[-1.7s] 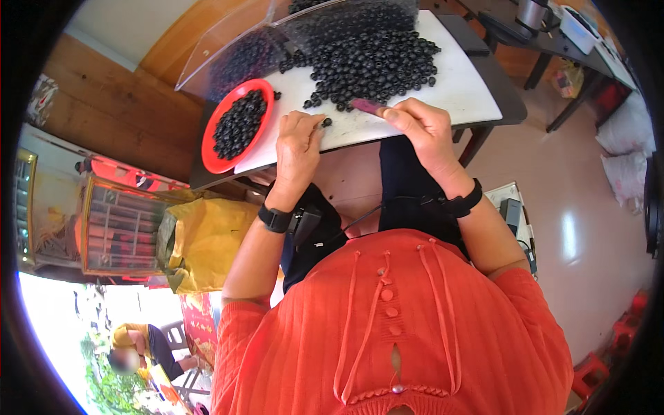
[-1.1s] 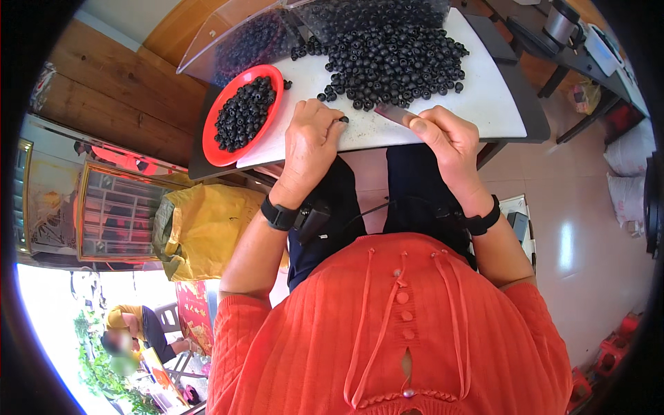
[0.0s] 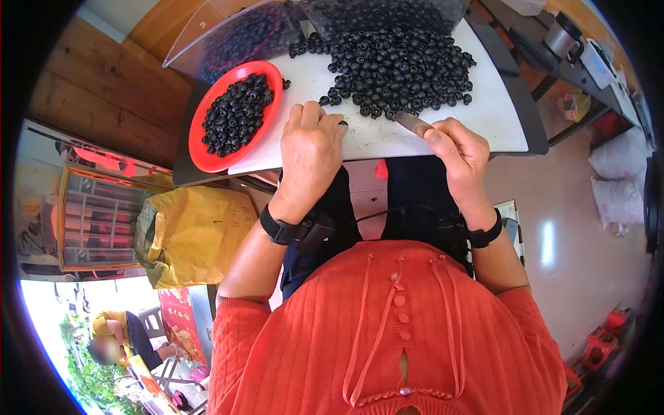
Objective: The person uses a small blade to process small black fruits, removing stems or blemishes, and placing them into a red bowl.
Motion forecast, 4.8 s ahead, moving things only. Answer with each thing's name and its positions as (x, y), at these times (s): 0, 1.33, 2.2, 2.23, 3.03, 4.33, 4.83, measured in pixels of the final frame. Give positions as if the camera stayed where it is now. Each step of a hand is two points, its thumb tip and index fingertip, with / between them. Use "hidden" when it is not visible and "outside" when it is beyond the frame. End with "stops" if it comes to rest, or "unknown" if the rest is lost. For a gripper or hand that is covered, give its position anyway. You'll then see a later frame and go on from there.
small metal blade: (412, 123) (380, 123) (381, 123) (381, 123) (382, 127) (421, 132) (419, 125)
small black fruit: (324, 101) (324, 101) (324, 101) (324, 101) (324, 101) (320, 100) (326, 117)
left hand: (339, 127)/(338, 118) (345, 126)/(354, 111) (351, 127)/(364, 107) (351, 127)/(364, 107) (353, 129)/(366, 112) (320, 107)/(319, 95) (319, 121)/(323, 113)
right hand: (427, 132)/(426, 139) (403, 129)/(424, 143) (402, 130)/(424, 144) (402, 130)/(425, 144) (402, 132)/(424, 146) (435, 135)/(433, 146) (435, 132)/(432, 140)

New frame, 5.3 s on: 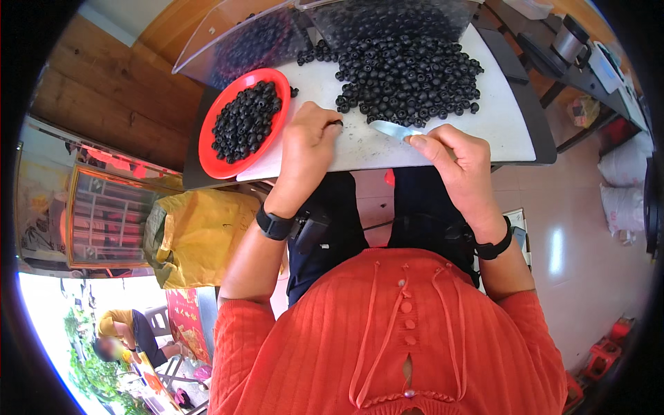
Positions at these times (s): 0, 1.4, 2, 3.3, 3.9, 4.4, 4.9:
small metal blade: (394, 130) (385, 132) (385, 134) (381, 142) (387, 138) (411, 139) (412, 141)
small black fruit: (337, 123) (360, 133) (360, 134) (357, 139) (360, 135) hidden hidden
left hand: (334, 127)/(337, 118) (358, 136)/(371, 116) (356, 137)/(368, 119) (358, 139)/(371, 121) (362, 140)/(374, 122) (267, 109)/(267, 95) (202, 153)/(191, 152)
right hand: (415, 139)/(431, 153) (408, 141)/(431, 157) (407, 141)/(430, 157) (408, 144)/(429, 159) (407, 144)/(431, 159) (431, 144)/(432, 154) (433, 145)/(433, 155)

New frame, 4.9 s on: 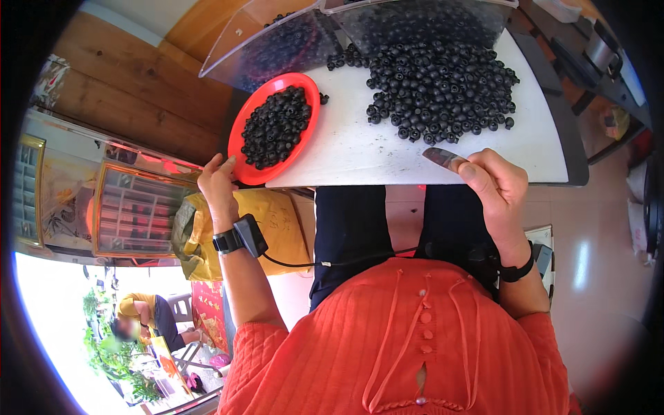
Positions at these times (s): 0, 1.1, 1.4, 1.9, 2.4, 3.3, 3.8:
red bowl of black fruits: (274, 129) (320, 124) (299, 127) (301, 119) stops
left hand: (231, 156)/(220, 153) (267, 147)/(269, 137) (251, 148)/(254, 139) (251, 137)/(254, 127) (262, 142)/(251, 129) (376, 134)/(392, 109) (375, 147)/(383, 131)

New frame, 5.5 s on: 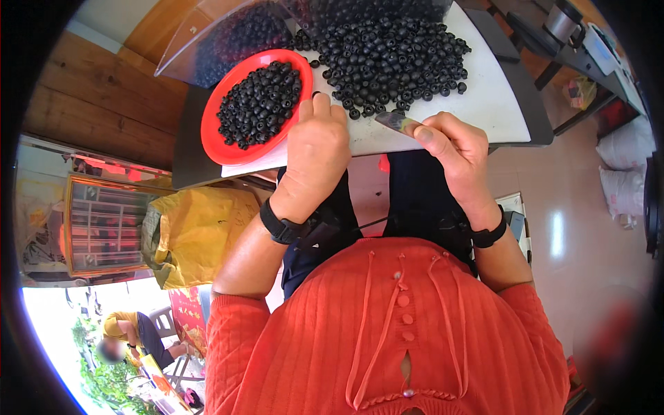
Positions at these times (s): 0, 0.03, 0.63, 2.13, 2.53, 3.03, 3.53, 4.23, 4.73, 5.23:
small metal blade: (396, 122) (397, 121) (371, 117) (380, 118) (380, 119) (398, 121) (430, 117) (410, 111) (387, 123) (386, 120)
small black fruit: hidden hidden hidden (352, 120) (353, 120) (333, 115) hidden hidden hidden hidden
small black fruit: hidden hidden hidden hidden hidden (359, 108) (359, 108) (354, 118) (358, 121) (361, 122)
left hand: (330, 130)/(334, 124) (330, 130)/(334, 124) (325, 127)/(329, 121) (348, 121)/(361, 101) (348, 120)/(362, 103) (330, 119)/(344, 105) (338, 114)/(352, 103) (347, 125)/(354, 112) (353, 122)/(365, 106) (356, 127)/(370, 106)
right hand: (418, 130)/(416, 137) (418, 129)/(415, 137) (393, 117)/(417, 119) (402, 124)/(426, 137) (401, 125)/(428, 137) (415, 130)/(427, 137) (444, 125)/(438, 131) (435, 122)/(436, 125) (411, 125)/(429, 137) (407, 123)/(430, 139)

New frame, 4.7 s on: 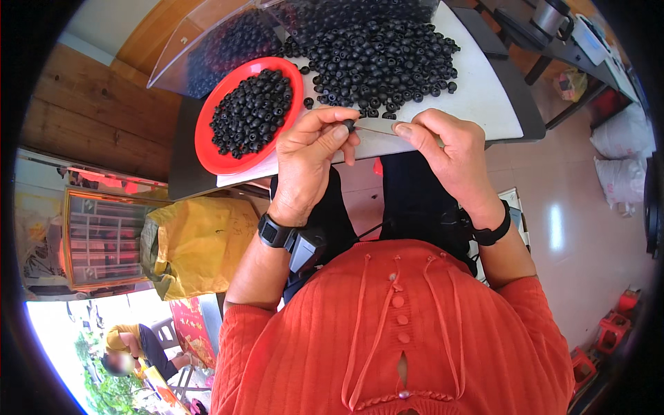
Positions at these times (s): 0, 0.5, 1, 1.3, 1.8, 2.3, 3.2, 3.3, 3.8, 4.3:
small metal blade: (378, 126) (377, 123) (376, 124) (375, 125) (375, 129) (418, 107) (407, 107) (404, 108) (390, 116) (388, 116)
left hand: (343, 127)/(354, 110) (346, 132)/(359, 110) (347, 132)/(361, 112) (348, 130)/(359, 112) (349, 133)/(360, 117) (245, 99)/(248, 84) (347, 126)/(350, 119) (349, 125)/(353, 116) (351, 121)/(362, 108) (359, 121)/(373, 100)
right hand: (402, 126)/(420, 137) (397, 124)/(421, 139) (398, 125)/(421, 139) (397, 126)/(420, 138) (397, 129)/(421, 140) (439, 115)/(435, 122) (431, 114)/(432, 124) (425, 115)/(431, 128) (412, 119)/(430, 137) (411, 119)/(429, 136)

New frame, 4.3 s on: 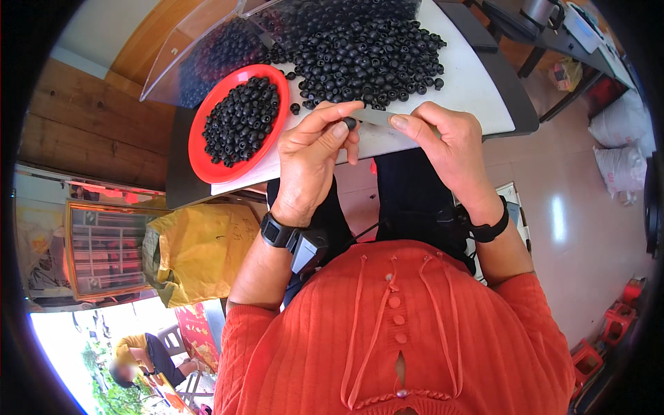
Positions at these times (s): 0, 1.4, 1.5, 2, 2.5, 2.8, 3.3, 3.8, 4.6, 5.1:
small metal blade: (373, 117) (416, 103) (416, 103) (417, 113) (412, 113) (412, 114) (408, 116) (378, 114) (371, 117) (370, 120)
small black fruit: (349, 123) (217, 110) hidden hidden hidden hidden hidden hidden hidden hidden
small black fruit: (358, 115) (358, 115) (358, 115) (372, 117) (353, 123) (341, 127) (344, 126) (338, 123) (345, 122) (346, 123)
left hand: (344, 124)/(357, 103) (223, 110)/(221, 95) (255, 115)/(252, 100) (374, 125)/(367, 116) (342, 133)/(348, 123) (335, 137)/(330, 121) (335, 129)/(339, 124) (333, 126)/(344, 113) (341, 125)/(353, 103) (343, 125)/(356, 105)
right hand: (396, 119)/(417, 135) (434, 112)/(425, 124) (435, 113)/(424, 125) (434, 118)/(424, 127) (431, 119)/(422, 129) (430, 120)/(419, 125) (427, 122)/(419, 127) (402, 121)/(417, 136) (393, 120)/(418, 137) (393, 122)/(418, 138)

